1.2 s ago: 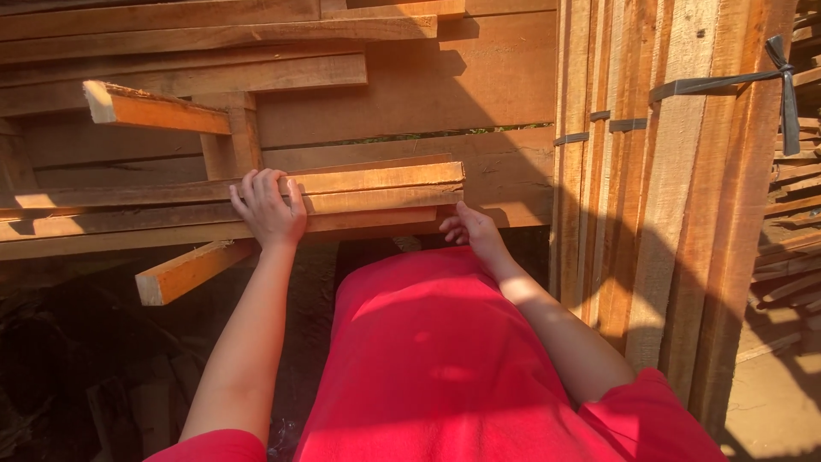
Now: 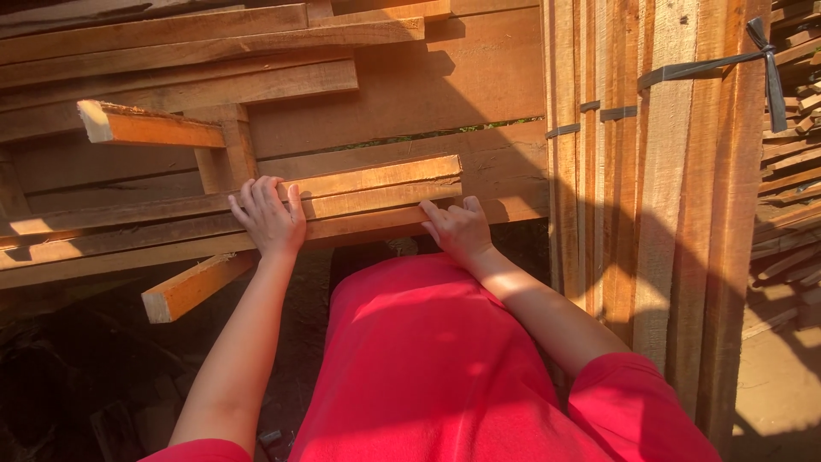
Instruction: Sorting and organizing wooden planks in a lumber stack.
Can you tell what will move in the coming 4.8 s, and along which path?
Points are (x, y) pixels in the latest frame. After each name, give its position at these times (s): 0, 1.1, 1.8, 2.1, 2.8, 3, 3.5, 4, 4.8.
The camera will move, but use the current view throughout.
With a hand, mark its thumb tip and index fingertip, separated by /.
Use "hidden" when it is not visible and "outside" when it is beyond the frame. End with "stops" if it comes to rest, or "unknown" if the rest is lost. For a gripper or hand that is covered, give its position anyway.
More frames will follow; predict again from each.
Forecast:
bundle of long wooden planks: (122, 231) (98, 251) (118, 238) (120, 239) (92, 236) (109, 233) (114, 235) (117, 233) (100, 194)
left hand: (295, 187)/(280, 183) (305, 214)/(283, 194) (89, 197)/(101, 209) (95, 206)/(108, 222) (110, 231)/(97, 207) (114, 235)/(90, 203) (17, 258)/(91, 258) (6, 244)/(80, 245) (11, 212)/(77, 215)
right hand: (424, 217)/(425, 200) (386, 231)/(381, 163) (402, 230)/(398, 161) (356, 206)/(395, 152) (25, 208)/(91, 182) (73, 200)/(149, 203) (81, 226)/(149, 209) (76, 228)/(148, 209) (50, 185)/(125, 172)

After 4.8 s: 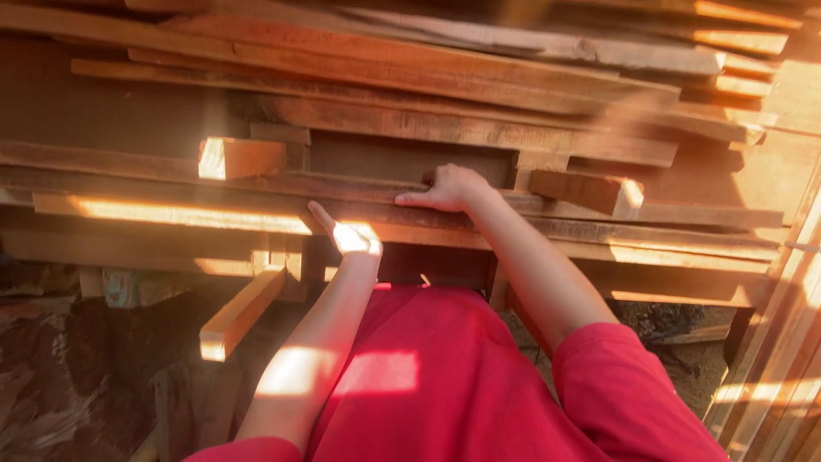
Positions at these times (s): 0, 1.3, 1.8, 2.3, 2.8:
left hand: (310, 211)/(323, 215) (280, 207)/(306, 193) (273, 207)/(288, 217) (390, 259)/(366, 203) (374, 231)/(372, 167)
right hand: (398, 203)/(428, 196) (512, 227)/(488, 235) (517, 220)/(491, 208) (408, 256)/(428, 223) (404, 240)/(422, 171)

